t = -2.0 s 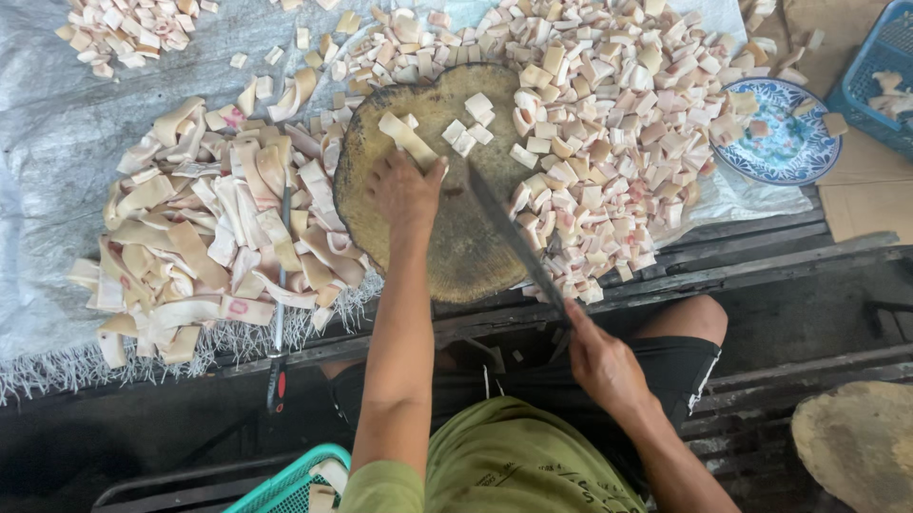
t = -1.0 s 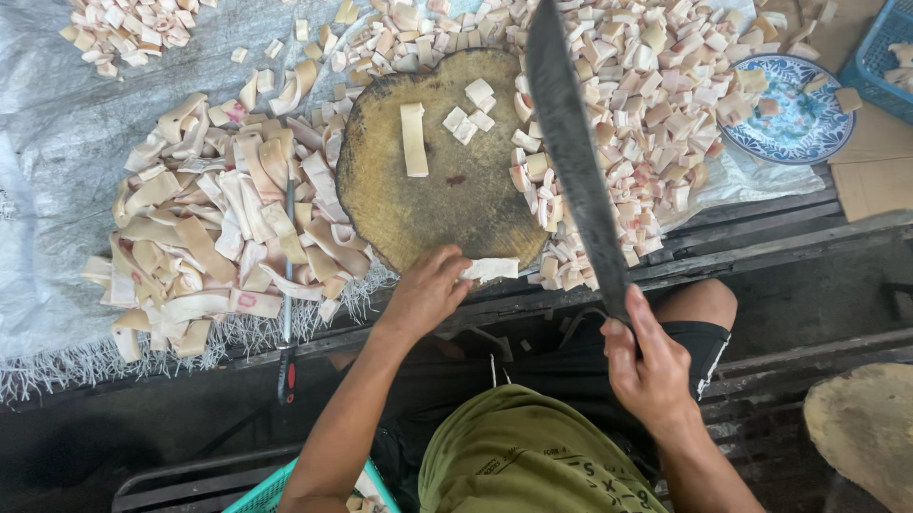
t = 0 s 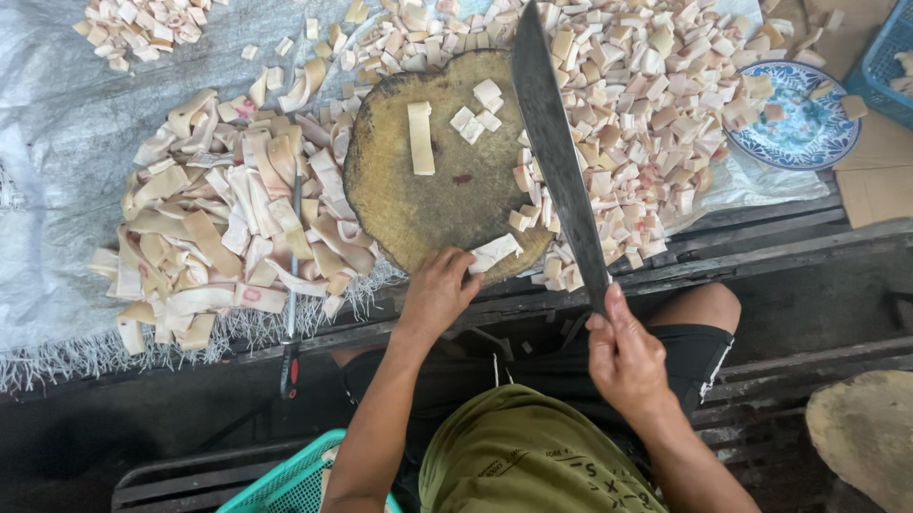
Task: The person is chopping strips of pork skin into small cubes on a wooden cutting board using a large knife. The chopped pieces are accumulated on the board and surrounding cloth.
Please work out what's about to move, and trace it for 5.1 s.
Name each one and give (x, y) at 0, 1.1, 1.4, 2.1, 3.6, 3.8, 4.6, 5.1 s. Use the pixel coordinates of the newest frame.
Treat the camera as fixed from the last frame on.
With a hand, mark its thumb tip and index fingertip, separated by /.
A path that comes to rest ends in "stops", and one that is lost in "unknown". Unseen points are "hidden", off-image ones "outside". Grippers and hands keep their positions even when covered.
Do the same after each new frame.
large machete-style knife: (569, 192) (503, 284) (542, 231) (560, 198) (543, 199) (500, 250) (492, 283) (610, 141)
flat cream pork skin strip: (421, 138) (418, 133) (423, 122) (497, 243) (485, 252) (481, 258) (488, 250) hidden
left hand: (481, 276)/(470, 261) (409, 142)/(384, 133) (427, 152)/(413, 140) (470, 276)/(475, 256) (480, 270)/(471, 249) (480, 273)/(471, 253) (438, 275)/(422, 259) (503, 242)/(493, 212)
right hand: (604, 326)/(619, 287) (568, 366)/(560, 319) (584, 311)/(583, 269) (607, 310)/(616, 268) (584, 326)/(595, 293) (559, 341)/(550, 295) (573, 364)/(562, 323) (613, 221)/(619, 178)

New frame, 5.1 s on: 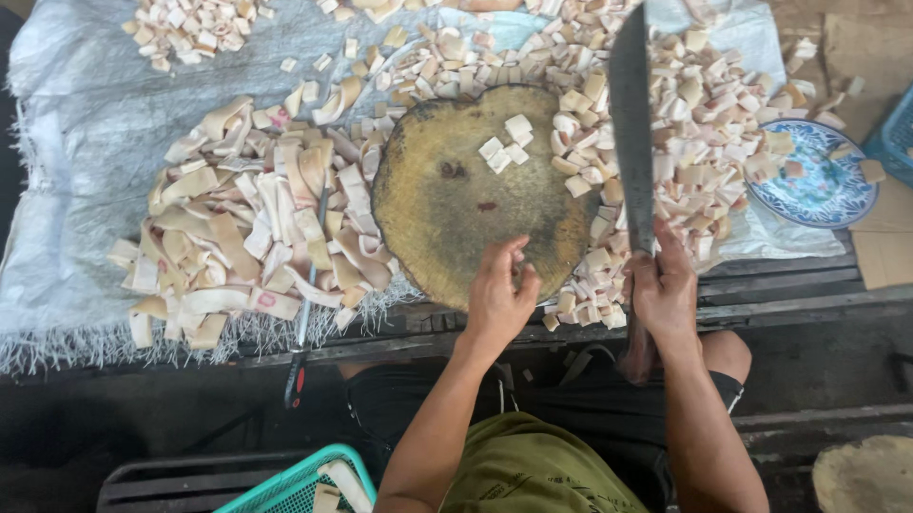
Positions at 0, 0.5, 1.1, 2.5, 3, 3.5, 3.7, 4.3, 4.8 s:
large machete-style knife: (636, 178) (537, 176) (581, 199) (581, 199) (581, 199) (581, 199) (581, 199) (570, 220) (569, 235)
bunch of pork skin strips: hidden (272, 179) (276, 160) (274, 127) (380, 140) (434, 182) (434, 181) (441, 179) (441, 179)
thick white pork skin strip: hidden hidden hidden hidden hidden hidden (404, 156) (502, 216) (527, 256)
left hand: (530, 268)/(524, 238) (372, 249)/(347, 225) (290, 186)/(264, 180) (286, 153)/(234, 109) (383, 164)/(343, 83) (421, 165)/(413, 134) (420, 171)/(414, 148) (498, 234)/(473, 206) (508, 279)/(511, 247)
right hand: (640, 257)/(649, 216) (531, 227)/(527, 202) (296, 177)/(331, 125) (265, 106)/(267, 90) (399, 107)/(381, 104) (436, 141)/(464, 122) (485, 158)/(504, 139) (595, 278)/(608, 260) (591, 314)/(600, 298)

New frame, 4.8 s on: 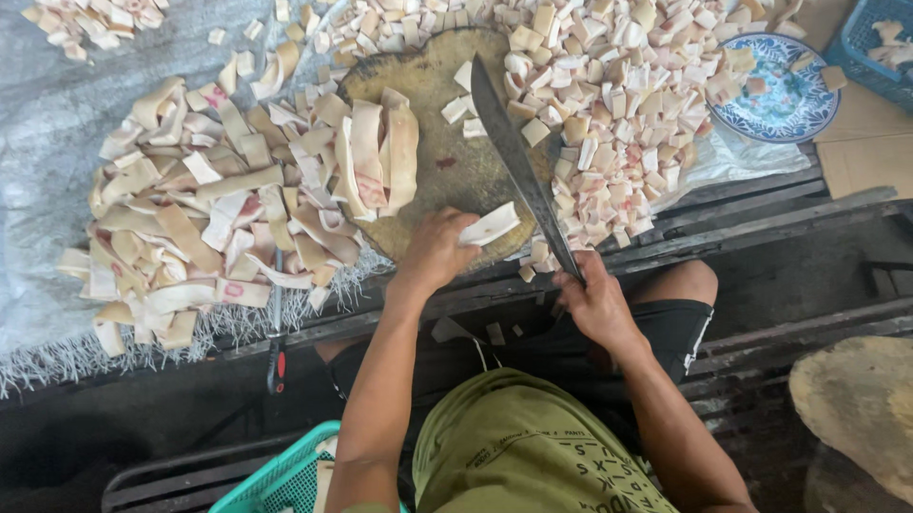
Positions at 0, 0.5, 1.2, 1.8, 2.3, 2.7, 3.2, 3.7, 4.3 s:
large machete-style knife: (535, 197) (517, 217) (574, 172) (506, 223) (504, 229) (536, 236) (562, 196) (573, 189) (556, 198)
pinkish pork skin strip: (402, 154) (402, 154) (402, 154) (402, 154) (402, 154) (430, 151) (435, 154) (503, 210) (501, 222)
left hand: (475, 251)/(475, 218) (474, 261)/(468, 230) (487, 253)/(478, 226) (496, 244)/(485, 216) (437, 208)/(400, 170) (420, 192)/(408, 175) (413, 155)/(409, 141) (467, 252)/(496, 241) (468, 265)/(473, 242)
right hand: (562, 275)/(571, 258) (574, 307)/(573, 264) (600, 305)/(614, 267) (566, 314)/(564, 276) (566, 329)/(562, 286) (586, 325)/(589, 294) (604, 276)/(610, 237) (609, 282)/(621, 238) (605, 299)/(610, 254)

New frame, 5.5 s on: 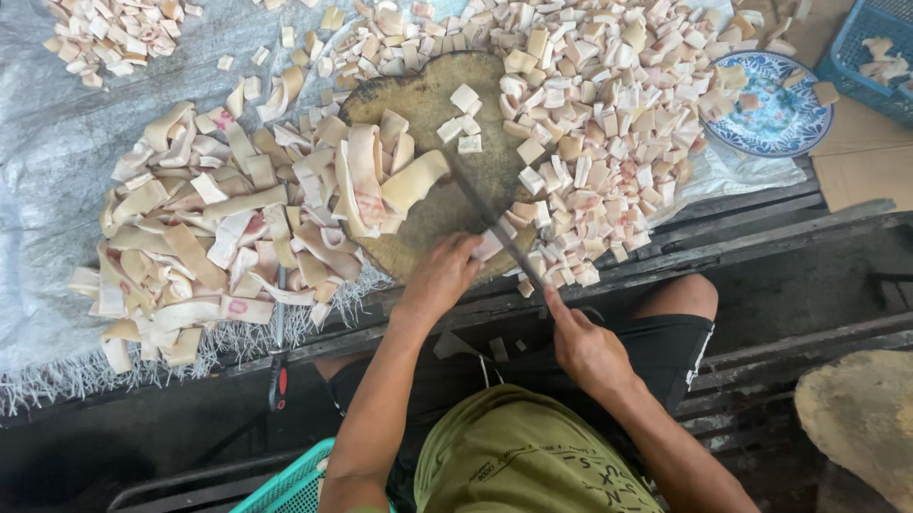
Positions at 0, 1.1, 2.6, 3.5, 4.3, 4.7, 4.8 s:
large machete-style knife: (504, 235) (541, 229) (505, 225) (512, 242) (522, 218) (523, 244) (541, 220)
wide tan pork skin strip: (414, 181) (422, 182) (487, 238) (485, 244) (481, 245) (514, 208) hidden
narrow pale pink pork skin strip: hidden hidden (413, 194) (413, 194) (413, 194) (420, 184) (415, 171)
left hand: (480, 266)/(477, 241) (407, 206)/(391, 183) (445, 272)/(467, 249) (456, 265)/(472, 245) (393, 207)/(396, 188) (398, 193)/(397, 177) (410, 189)/(400, 180)
right hand: (564, 325)/(558, 283) (588, 313)/(587, 270) (565, 308)/(561, 265) (555, 314)/(554, 276) (572, 325)/(574, 279) (586, 322)/(581, 279) (590, 298)/(588, 258)

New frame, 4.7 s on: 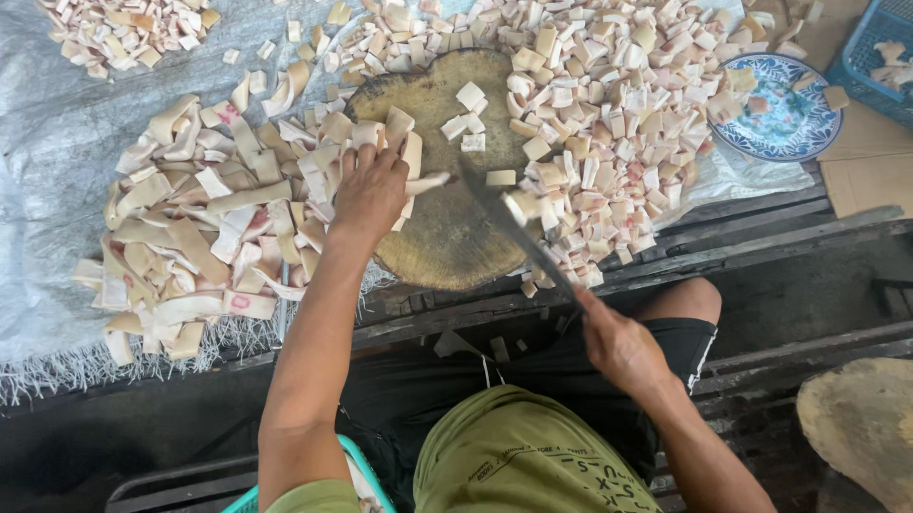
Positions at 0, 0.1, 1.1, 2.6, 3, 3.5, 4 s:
large machete-style knife: (528, 245) (547, 221) (522, 230) (512, 237) (511, 255) (540, 218) (597, 172)
narrow pale pink pork skin strip: (427, 182) (422, 169) (484, 249) (473, 254) (508, 220) hidden hidden
long cream pork skin strip: (412, 155) (412, 155) (412, 155) (412, 155) (410, 163) (465, 195) (490, 250)
left hand: (403, 190)/(403, 175) (416, 187)/(406, 178) (456, 280)/(459, 252) (446, 254)/(443, 234) (401, 200)/(388, 161) (455, 229)/(447, 208) (450, 290)/(461, 258)
right hand: (588, 324)/(585, 281) (593, 301)/(592, 260) (574, 318)/(572, 277) (561, 331)/(564, 287) (573, 335)/(566, 292) (584, 297)/(584, 258) (615, 299)/(635, 264)

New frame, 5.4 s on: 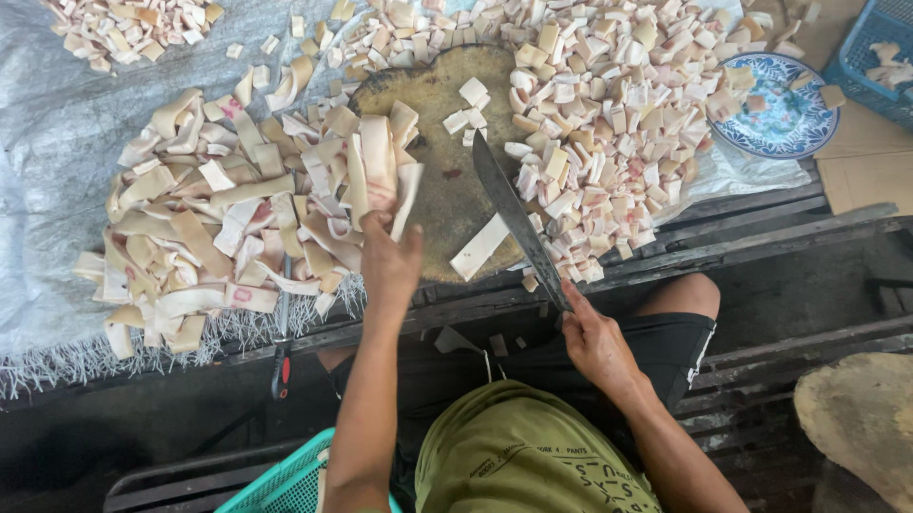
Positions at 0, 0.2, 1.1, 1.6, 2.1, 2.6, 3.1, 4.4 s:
large machete-style knife: (524, 232) (541, 216) (530, 224) (539, 212) (522, 227) (547, 234) (604, 179) (558, 197)
flat white pork skin strip: (407, 200) (413, 212) (413, 212) (413, 212) (416, 211) (432, 201) (490, 256) (495, 243)
left hand: (418, 227)/(382, 215) (456, 277)/(439, 238) (456, 262)/(471, 252) (459, 264)/(467, 248) (418, 255)/(390, 223) (434, 237)/(423, 209) (473, 280)/(462, 259) (492, 264)/(477, 249)
right hand: (568, 323)/(569, 280) (585, 313)/(590, 271) (577, 312)/(577, 271) (581, 316)/(588, 279) (573, 338)/(575, 291) (589, 316)/(591, 273) (616, 312)/(637, 279) (590, 323)/(605, 289)

